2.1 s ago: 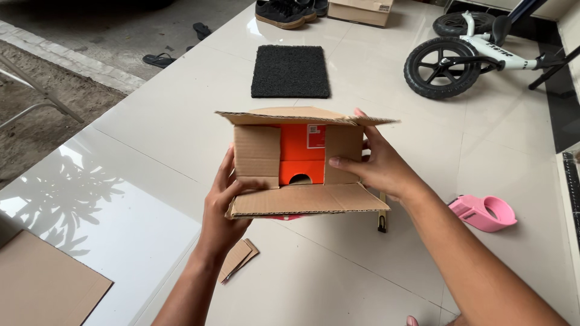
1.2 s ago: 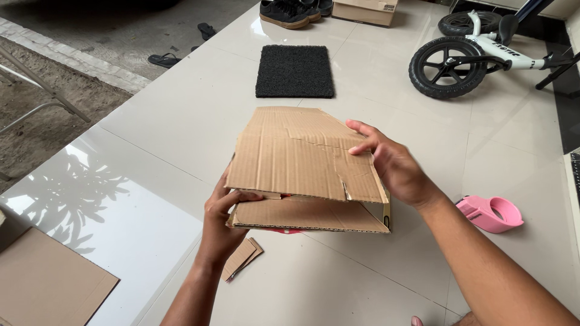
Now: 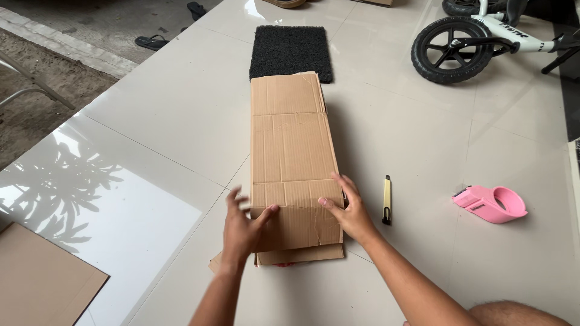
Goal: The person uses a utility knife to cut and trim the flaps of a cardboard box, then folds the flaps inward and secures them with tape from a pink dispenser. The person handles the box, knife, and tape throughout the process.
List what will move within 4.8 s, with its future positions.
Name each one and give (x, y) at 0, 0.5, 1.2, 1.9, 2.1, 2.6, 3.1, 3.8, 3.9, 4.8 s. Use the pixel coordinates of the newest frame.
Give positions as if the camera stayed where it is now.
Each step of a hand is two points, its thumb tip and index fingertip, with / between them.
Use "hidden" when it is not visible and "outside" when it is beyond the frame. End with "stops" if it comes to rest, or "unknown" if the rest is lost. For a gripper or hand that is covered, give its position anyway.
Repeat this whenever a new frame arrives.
brown cardboard box: (294, 165) (294, 161) (298, 159) (299, 158) (297, 158) (290, 155) (294, 154) (292, 153) (294, 151) (297, 162)
left hand: (277, 205)/(240, 187) (280, 211)/(269, 184) (267, 203)/(272, 207) (267, 208)/(267, 207) (270, 206)/(258, 209) (264, 204)/(269, 186) (267, 201)/(268, 185) (271, 209)/(265, 180) (276, 205)/(259, 176) (247, 210)/(229, 212)
right hand: (322, 202)/(331, 178) (321, 210)/(328, 181) (279, 210)/(279, 183) (275, 210)/(270, 182) (276, 208)/(270, 182) (280, 205)/(274, 177) (294, 205)/(292, 175) (305, 212)/(296, 173) (305, 204)/(299, 169) (397, 211)/(408, 200)

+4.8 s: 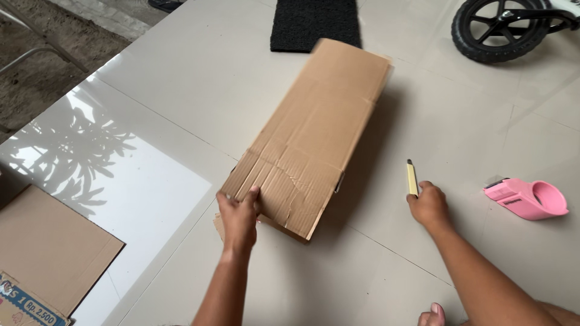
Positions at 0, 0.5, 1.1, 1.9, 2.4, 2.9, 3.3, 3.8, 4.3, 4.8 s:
brown cardboard box: (310, 140) (357, 152) (356, 148) (357, 148) (356, 149) (355, 148) (355, 148) (357, 148) (356, 146) (360, 145)
yellow utility knife: (412, 181) (404, 155) (269, 147) (272, 171) (263, 170) (261, 171) (254, 167) (256, 171) (257, 173) (258, 168)
left hand: (256, 188)/(237, 189) (264, 173)/(263, 169) (251, 166)/(256, 165) (252, 164)/(255, 163) (251, 163)/(255, 164) (252, 163)/(257, 166) (251, 164)/(256, 166) (252, 165)/(257, 166) (252, 165)/(256, 165) (257, 169)/(260, 168)
right hand: (410, 197)/(423, 186) (412, 164)/(393, 156) (288, 160)/(299, 172) (290, 180)/(298, 183) (279, 180)/(291, 181) (278, 183)/(288, 182) (277, 184)/(284, 180) (281, 187)/(286, 185) stops

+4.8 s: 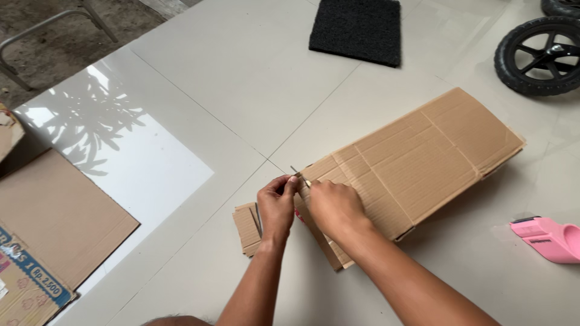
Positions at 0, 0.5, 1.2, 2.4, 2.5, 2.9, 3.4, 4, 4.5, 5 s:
yellow utility knife: (306, 182) (321, 196) (318, 193) (318, 192) (319, 198) (325, 210) (331, 218) (331, 223) (337, 231) (335, 229)
long narrow cardboard strip: hidden hidden hidden hidden hidden hidden (306, 181) (306, 186) (308, 182) (317, 179)
left hand: (293, 179)/(295, 177) (297, 180)/(300, 181) (299, 182)/(300, 182) (304, 189)/(305, 189) (301, 188)/(303, 189) (301, 186)/(304, 189) (303, 193)/(307, 196) (310, 204)/(310, 204) (308, 200)/(310, 203) (319, 215)/(319, 216)
right hand: (318, 200)/(324, 201) (327, 212)/(336, 213) (321, 204)/(331, 207) (325, 206)/(332, 208) (325, 209)/(333, 212) (328, 218)/(336, 220) (337, 233)/(344, 236) (338, 236)/(346, 236) (343, 246)/(352, 248) (339, 241)/(347, 244)

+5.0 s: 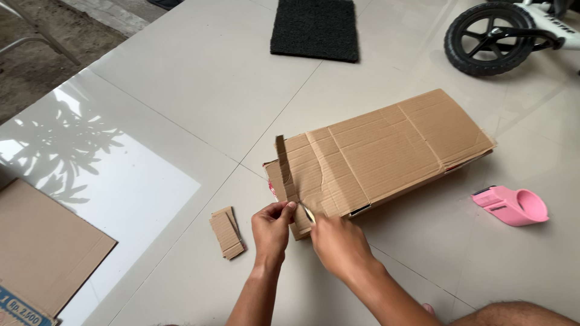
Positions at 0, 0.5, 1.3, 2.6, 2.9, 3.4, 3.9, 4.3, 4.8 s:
brown cardboard box: (376, 158) (365, 171) (370, 173) (372, 181) (379, 174) (379, 174) (379, 174) (382, 167) (376, 158)
yellow utility knife: (309, 215) (300, 240) (302, 236) (317, 267) (312, 262) (367, 244) (360, 251) (395, 251) (395, 251)
long narrow cardboard strip: (285, 168) (290, 153) (244, 191) stops
small cardboard offcut: hidden hidden (286, 227) (297, 234) (306, 226) (210, 199) (209, 245) stops
left hand: (295, 204)/(295, 205) (287, 195)/(286, 194) (287, 223)/(286, 225) (291, 228)/(291, 226) (297, 215)/(298, 213) (231, 211)/(220, 191) (288, 190)/(275, 180) (253, 245)/(226, 234) (227, 235)/(225, 223)
right hand: (313, 225)/(322, 227) (312, 251)/(318, 256) (308, 247)/(317, 248) (321, 273)/(330, 280) (313, 261)/(319, 266) (370, 241)/(386, 264) (371, 249)/(362, 230) (377, 191)/(405, 179) (356, 222)/(356, 210)

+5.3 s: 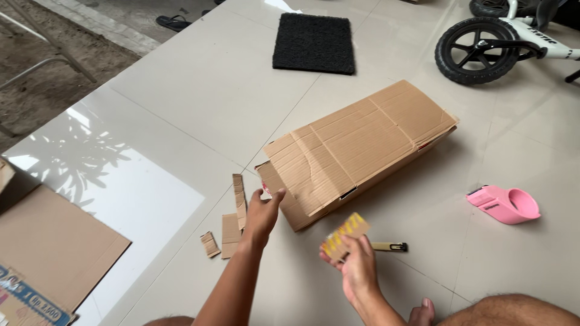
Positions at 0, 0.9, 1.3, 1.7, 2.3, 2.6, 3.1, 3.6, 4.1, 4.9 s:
brown cardboard box: (355, 152) (334, 135) (326, 135) (316, 135) (321, 132) stops
cardboard piece with yellow print: (344, 237) (306, 225) (330, 177) (352, 174) (379, 193) (402, 172) (410, 151) (411, 149) (413, 142) (423, 140)
left hand: (286, 191)/(274, 193) (304, 180)/(327, 160) (315, 158)/(307, 166) (329, 158)/(318, 167) (349, 187)/(344, 161) (364, 175)/(362, 168) (360, 163)/(368, 163) (366, 161)/(368, 162) (369, 157)/(370, 156) (361, 164)/(370, 155)
right hand: (344, 235)/(340, 231) (309, 236)/(311, 226) (319, 198)/(321, 193) (351, 189)/(353, 188) (366, 202)/(359, 195) (386, 181)/(382, 172) (388, 167)/(381, 154) (385, 166)/(378, 155) (390, 160)/(383, 150) (392, 164)/(384, 153)

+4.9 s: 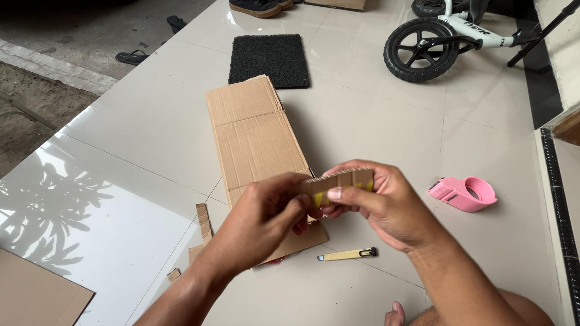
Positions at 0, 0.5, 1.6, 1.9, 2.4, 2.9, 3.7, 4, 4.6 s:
cardboard piece with yellow print: (333, 187) (323, 188) (299, 192) (300, 191) (310, 203) (314, 201) (308, 221) (308, 215) (335, 208)
left hand: (302, 198)/(314, 186) (293, 189)/(315, 186) (283, 193)/(300, 187) (280, 192)/(303, 188) (305, 209)/(305, 198) (297, 192)/(311, 202) (288, 218)/(315, 212) (305, 211)/(311, 223) (324, 208)/(327, 198)
right hand: (336, 193)/(328, 182) (331, 189)/(318, 180) (328, 193)/(310, 182) (328, 189)/(311, 184) (324, 208)/(312, 208) (337, 201)/(327, 206) (320, 218)/(309, 221) (315, 220)/(305, 222) (340, 220)/(328, 200)

